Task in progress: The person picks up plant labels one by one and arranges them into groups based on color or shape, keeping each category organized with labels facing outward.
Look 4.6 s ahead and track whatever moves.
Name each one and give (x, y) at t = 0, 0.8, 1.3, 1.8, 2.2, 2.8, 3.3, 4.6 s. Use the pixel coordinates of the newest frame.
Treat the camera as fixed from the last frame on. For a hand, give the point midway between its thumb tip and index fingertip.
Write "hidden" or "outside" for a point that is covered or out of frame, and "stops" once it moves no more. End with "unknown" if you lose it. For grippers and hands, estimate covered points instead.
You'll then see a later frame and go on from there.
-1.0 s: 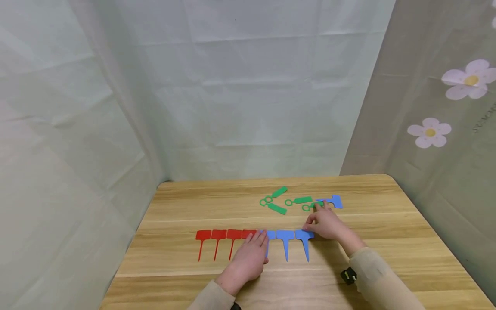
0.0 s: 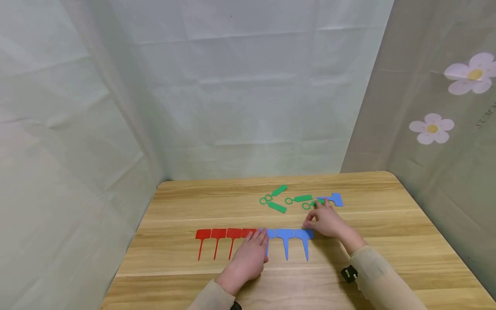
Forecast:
right hand: (297, 227) (303, 224) (307, 222) (318, 216) (326, 211) (332, 209) (333, 206) (330, 197)

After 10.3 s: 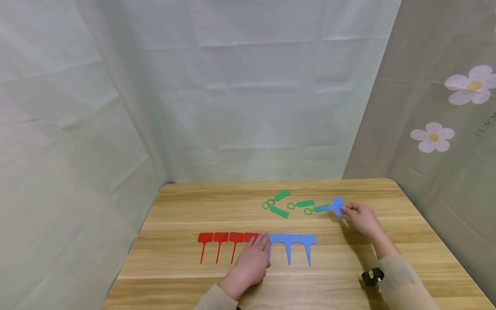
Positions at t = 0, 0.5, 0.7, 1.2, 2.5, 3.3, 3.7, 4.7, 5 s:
blue T-shaped plant label: (335, 207) (332, 212) (334, 214) (336, 220) (329, 242) stops
right hand: (334, 209) (335, 216) (336, 217) (338, 221) (325, 235) (322, 236) stops

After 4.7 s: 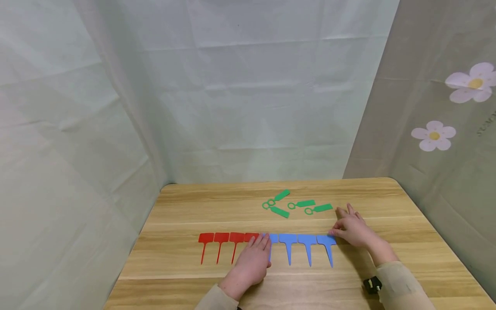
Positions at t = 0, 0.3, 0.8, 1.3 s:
right hand: (323, 236) (321, 233) (314, 230) unknown

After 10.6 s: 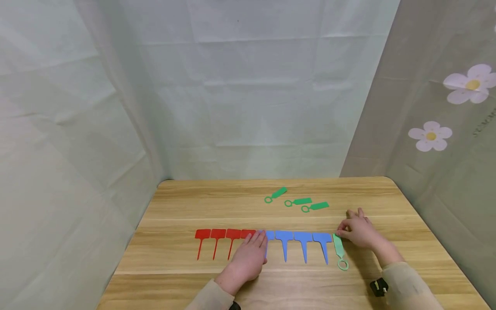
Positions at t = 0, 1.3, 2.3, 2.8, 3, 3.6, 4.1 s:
right hand: (330, 235) (331, 235) (331, 234) (332, 234) (330, 232) (313, 219) (299, 214)

